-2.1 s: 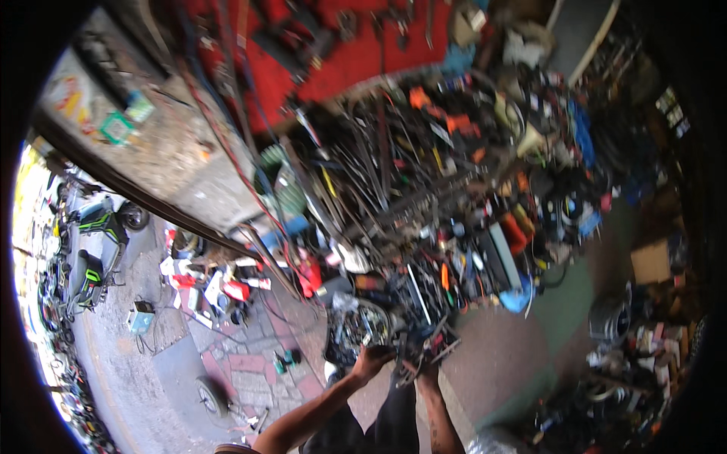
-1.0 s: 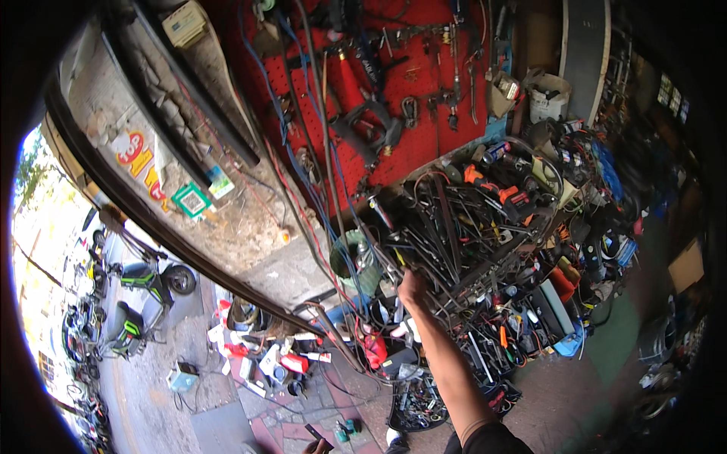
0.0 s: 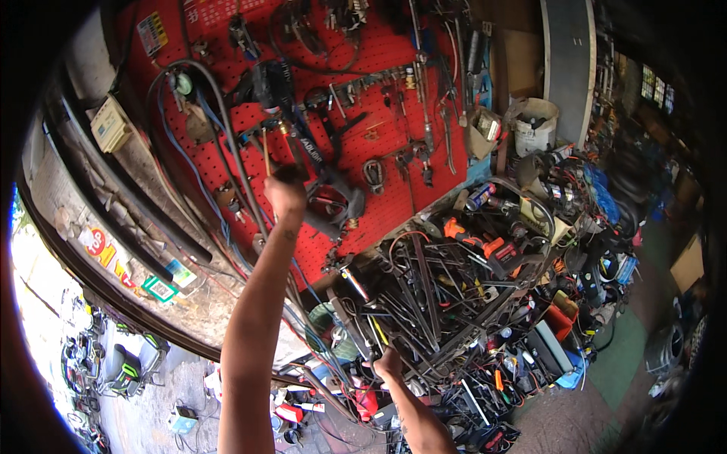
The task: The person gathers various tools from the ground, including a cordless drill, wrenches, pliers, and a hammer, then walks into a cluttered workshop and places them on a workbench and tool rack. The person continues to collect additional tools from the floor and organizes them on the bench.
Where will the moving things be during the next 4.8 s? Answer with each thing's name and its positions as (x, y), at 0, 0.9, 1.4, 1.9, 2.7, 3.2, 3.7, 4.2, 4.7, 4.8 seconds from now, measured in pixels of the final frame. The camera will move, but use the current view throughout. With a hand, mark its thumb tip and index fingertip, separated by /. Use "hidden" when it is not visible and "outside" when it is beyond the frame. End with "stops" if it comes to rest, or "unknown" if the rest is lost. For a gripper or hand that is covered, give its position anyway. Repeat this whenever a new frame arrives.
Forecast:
teal cordless drill: outside outside outside outside outside outside outside outside outside (470, 453)
bunch of metal wrenches and hand tools: (377, 343) (376, 343) (395, 345) (407, 293) (443, 305) hidden hidden hidden hidden hidden
left hand: (297, 174)/(297, 174) (336, 352)/(338, 346) outside outside outside outside outside outside (383, 426)/(374, 418) (378, 377)/(356, 370)
right hand: (362, 364)/(379, 352) (363, 361)/(377, 354) (375, 358)/(399, 343) (398, 321)/(419, 308) (429, 282)/(447, 271) outside outside outside outside outside

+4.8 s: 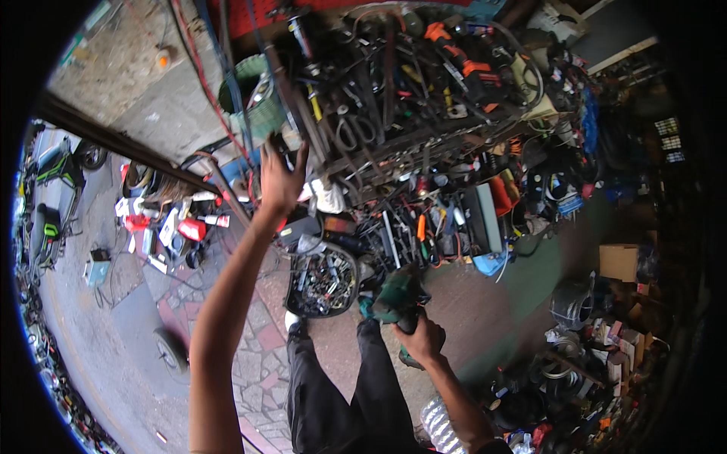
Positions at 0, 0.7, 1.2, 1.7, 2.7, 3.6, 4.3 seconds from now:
teal cordless drill: (400, 302) (419, 62) (416, 61) hidden hidden hidden hidden
left hand: (302, 150)/(274, 139) (293, 104)/(274, 105) (274, 130)/(262, 128) (298, 213)/(294, 210) outside outside outside
right hand: (392, 325)/(411, 312) (419, 87)/(433, 78) (445, 208)/(459, 192) outside outside (213, 430)/(215, 425) (200, 422)/(202, 418)

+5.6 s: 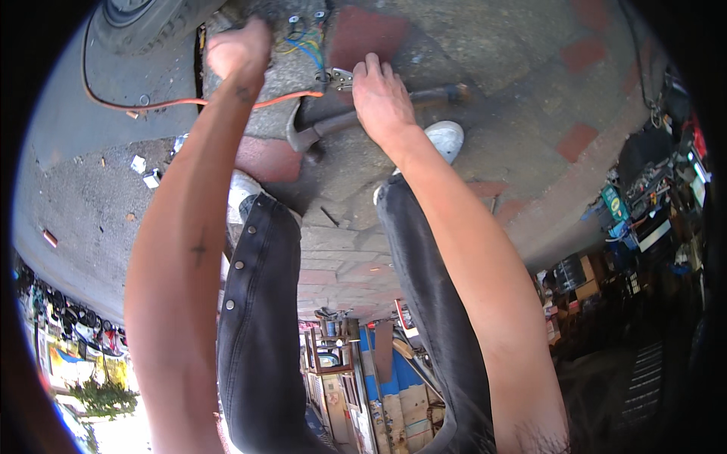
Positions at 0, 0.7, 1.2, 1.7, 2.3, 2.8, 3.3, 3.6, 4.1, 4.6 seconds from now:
claw hammer: (350, 118) (382, 127) (436, 219) (458, 232) (449, 224) (474, 238) (442, 321) (446, 371) (548, 367) (636, 330)
dark open-end wrench: hidden (265, 207) (310, 240) (298, 208) (302, 205) (308, 212) (347, 401) outside (639, 355) hidden
metal pliers: (344, 79) (346, 115) (442, 190) (468, 230) (456, 225) (480, 233) (445, 320) (492, 339) (553, 361) (637, 328)
thin metal rod: hidden (470, 222) (470, 222) (446, 226) (421, 231) (453, 269) (436, 356) (441, 401) (539, 395) (625, 353)
left hand: (254, 25)/(236, 50) (279, 218)/(279, 238) (314, 258)/(312, 267) (323, 214)/(313, 223) (323, 219)/(311, 226) (316, 232)/(304, 235) (346, 428)/(325, 420) outside (620, 378)/(608, 383) (686, 329)/(684, 325)
right hand: (362, 88)/(364, 78) (367, 119)/(364, 112) (421, 214)/(429, 208) (447, 226)/(453, 226) (437, 219)/(443, 227) (462, 244)/(467, 245) (435, 331)/(435, 330) (439, 383)/(436, 380) (545, 376)/(540, 371) (634, 335)/(632, 330)

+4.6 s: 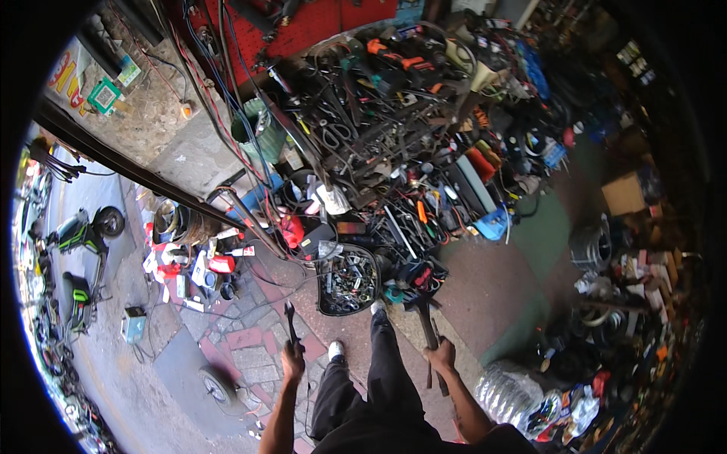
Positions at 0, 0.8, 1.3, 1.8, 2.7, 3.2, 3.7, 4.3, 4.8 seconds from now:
claw hammer: (432, 338) (347, 75) (332, 79) (332, 79) (332, 79) hidden hidden hidden hidden
dark open-end wrench: (292, 327) (332, 417) (328, 414) (326, 387) (375, 329) (403, 306) (418, 292) hidden hidden
metal pliers: (437, 333) (354, 75) (356, 60) (349, 68) hidden hidden hidden hidden hidden
left hand: (296, 344)/(298, 346) (341, 417)/(345, 420) (336, 417)/(340, 418) (338, 395)/(346, 399) (387, 329)/(382, 327) (356, 319)/(358, 326) (416, 297)/(412, 299) (339, 298)/(335, 296) (306, 345)/(301, 346)
right hand: (425, 349)/(434, 343) (352, 94)/(363, 90) (351, 60)/(361, 71) (342, 68)/(360, 52) (350, 154)/(350, 157) (396, 234)/(396, 238) (431, 425)/(428, 428) (398, 401)/(395, 401) outside

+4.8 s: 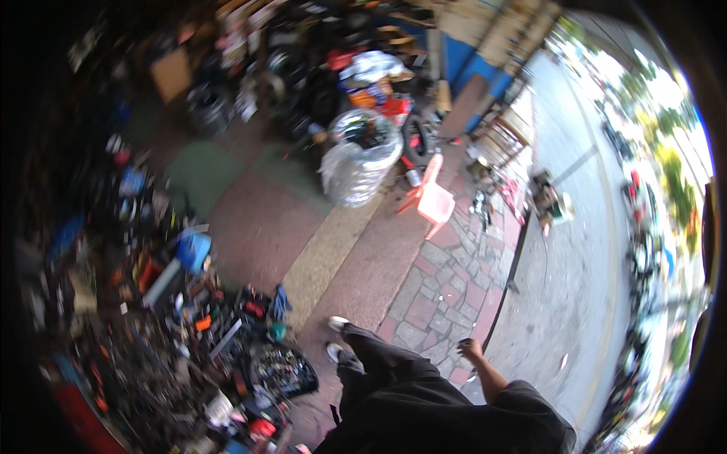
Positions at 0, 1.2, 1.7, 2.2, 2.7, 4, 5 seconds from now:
left hand: (332, 413)/(335, 416) (438, 238)/(434, 237) (448, 198)/(445, 196) (455, 174)/(449, 173) (479, 169)/(474, 169) (558, 248)/(556, 248) (569, 354)/(566, 354)
right hand: (458, 343)/(457, 342) (631, 195)/(635, 181) (601, 111)/(596, 102) (569, 143)/(562, 142) (556, 140)/(548, 137) (516, 291)/(513, 290) (507, 357)/(504, 354)

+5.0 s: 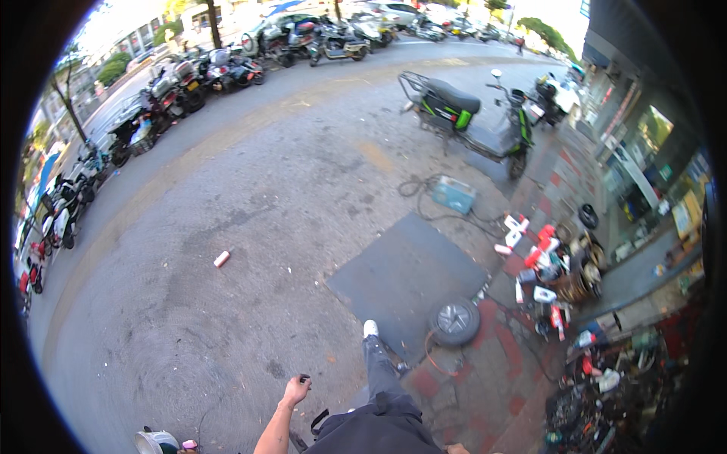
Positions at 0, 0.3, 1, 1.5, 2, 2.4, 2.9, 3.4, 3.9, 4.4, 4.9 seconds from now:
silver hex key: hidden hidden hidden hidden hidden hidden (387, 112) (387, 112) (387, 112) (386, 114) (384, 97)
left hand: (306, 382)/(306, 380) (290, 352)/(293, 353) (306, 206)/(305, 210) (311, 179)/(310, 182) (322, 154)/(321, 158) (313, 120)/(312, 124) (321, 100)/(320, 103) (334, 85)/(333, 87) (330, 75)/(328, 78) (338, 76)/(334, 77) (347, 70)/(343, 72)
right hand: (441, 439)/(440, 441) (428, 303)/(430, 306) (436, 264)/(434, 268) (411, 198)/(411, 205) (405, 136)/(406, 139) (390, 131)/(390, 136) (382, 95)/(382, 98) (385, 86)/(385, 88) (387, 105)/(388, 107) (386, 117)/(388, 117) (381, 97)/(382, 99)

